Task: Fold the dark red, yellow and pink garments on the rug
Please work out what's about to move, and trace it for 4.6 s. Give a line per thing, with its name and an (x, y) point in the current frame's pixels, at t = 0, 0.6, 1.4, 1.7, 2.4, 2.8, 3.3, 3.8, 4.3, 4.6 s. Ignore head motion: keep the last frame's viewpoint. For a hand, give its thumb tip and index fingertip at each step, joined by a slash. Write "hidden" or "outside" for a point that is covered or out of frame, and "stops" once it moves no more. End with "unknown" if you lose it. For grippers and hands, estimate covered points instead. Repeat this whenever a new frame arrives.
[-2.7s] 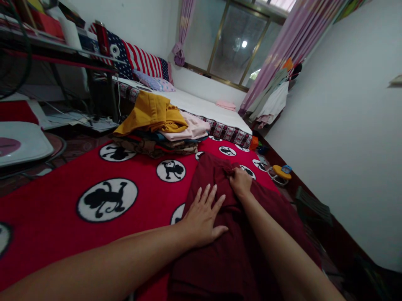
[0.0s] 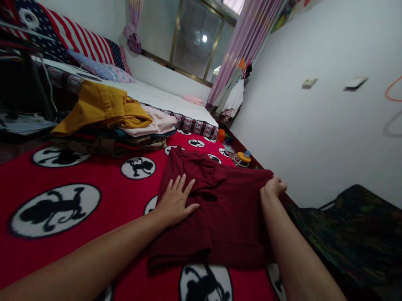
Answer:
dark red zip-up garment: (217, 209) (206, 208) (206, 212) (199, 207) (197, 207) (196, 206) (189, 204) (187, 207) (195, 202) (195, 191)
left hand: (197, 203)/(194, 180) (195, 193)/(196, 175) (196, 202)/(204, 199) (186, 189)/(195, 176) (186, 149)/(193, 150) (158, 174)/(163, 177) (177, 161)/(179, 153) (166, 160)/(168, 159) (189, 184)/(194, 184) (205, 213)/(216, 212)
right hand: (270, 172)/(266, 169) (242, 191)/(242, 180) (217, 173)/(212, 164) (238, 216)/(240, 199) (233, 219)/(229, 210) (227, 190)/(224, 191) (220, 164)/(219, 160) (210, 161)/(210, 159) (218, 189)/(216, 180) (233, 252)/(228, 224)

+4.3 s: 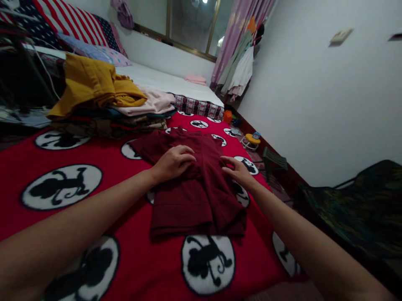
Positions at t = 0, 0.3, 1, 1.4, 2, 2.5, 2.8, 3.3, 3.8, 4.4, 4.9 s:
dark red zip-up garment: (198, 180) (196, 167) (196, 174) (196, 172) (195, 172) (198, 181) (193, 173) (195, 175) (187, 181) stops
left hand: (190, 162)/(196, 162) (207, 189)/(219, 187) (171, 174)/(175, 173) (169, 169)/(172, 165) (162, 160)/(161, 162) (188, 177)/(196, 176) (212, 219)/(219, 213) (199, 215)/(201, 215) (157, 139)/(152, 135) (147, 137)/(143, 138) (158, 126)/(156, 125)
right hand: (222, 167)/(219, 158) (235, 224)/(230, 199) (186, 224)/(184, 209) (175, 202)/(178, 198) (167, 198)/(163, 198) (244, 206)/(231, 199) (247, 227)/(245, 220) (248, 222)/(240, 231) (189, 150)/(195, 141) (182, 153)/(183, 151) (183, 145)/(179, 147)

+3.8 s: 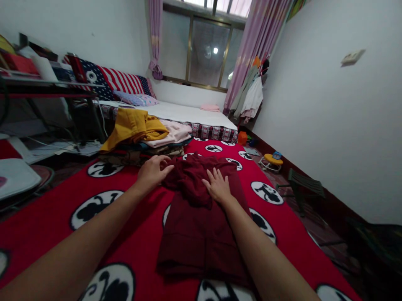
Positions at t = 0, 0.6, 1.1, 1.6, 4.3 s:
dark red zip-up garment: (202, 209) (203, 210) (200, 209) (204, 211) (211, 217)
left hand: (175, 167)/(172, 164) (167, 166)/(164, 166) (177, 158)/(176, 156) (173, 174)/(166, 158) (190, 161)/(190, 157)
right hand: (204, 176)/(210, 167) (197, 181)/(198, 179) (198, 173)/(194, 174) (214, 167)/(212, 169) (251, 168)/(253, 171)

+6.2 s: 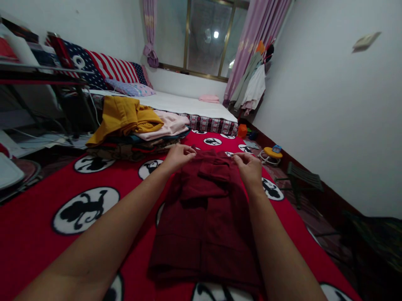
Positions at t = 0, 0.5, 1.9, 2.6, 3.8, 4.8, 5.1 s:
dark red zip-up garment: (207, 213) (207, 213) (207, 215) (205, 212) (209, 213) (205, 173) (207, 174)
left hand: (195, 155)/(196, 155) (204, 170)/(209, 166) (215, 158)/(218, 152) (188, 193)/(183, 192) (155, 230)/(182, 211) unknown
right hand: (234, 155)/(232, 156) (232, 182)/(223, 178) (222, 174)/(223, 168) (210, 179)/(211, 168) (248, 209)/(229, 199) (237, 163)/(239, 161) (234, 179)/(233, 173)

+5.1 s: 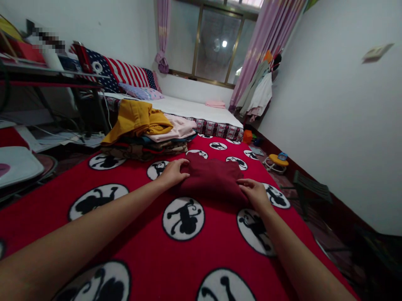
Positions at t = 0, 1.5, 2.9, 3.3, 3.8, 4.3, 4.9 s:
dark red zip-up garment: (212, 178) (212, 179) (218, 171) stops
left hand: (190, 174)/(190, 161) (203, 159)/(199, 153) (200, 178)/(204, 173) (194, 168)/(202, 170) (199, 174)/(202, 175) (209, 167)/(203, 172) (202, 167)/(193, 154)
right hand: (240, 185)/(239, 179) (231, 170)/(233, 168) (228, 188)/(226, 176) (237, 183)/(229, 180) (237, 182)/(232, 181) (230, 174)/(231, 175) (234, 175)/(245, 175)

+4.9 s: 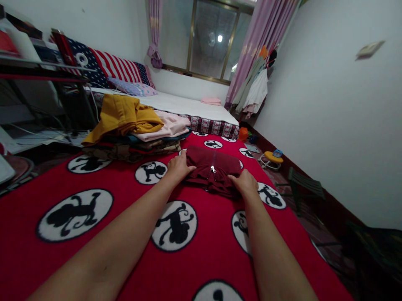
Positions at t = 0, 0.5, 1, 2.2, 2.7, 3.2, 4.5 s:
dark red zip-up garment: (212, 170) (212, 170) (197, 175) (199, 186) (219, 162) (231, 147) (231, 149)
left hand: (195, 167)/(187, 153) (191, 171)/(186, 155) (181, 156)/(189, 144) (189, 156)/(191, 145) (179, 157)/(177, 151) (178, 159)/(179, 153) (180, 161)/(182, 160)
right hand: (229, 174)/(241, 174) (229, 178)/(238, 163) (200, 196)/(198, 195) (215, 165)/(216, 164) unknown

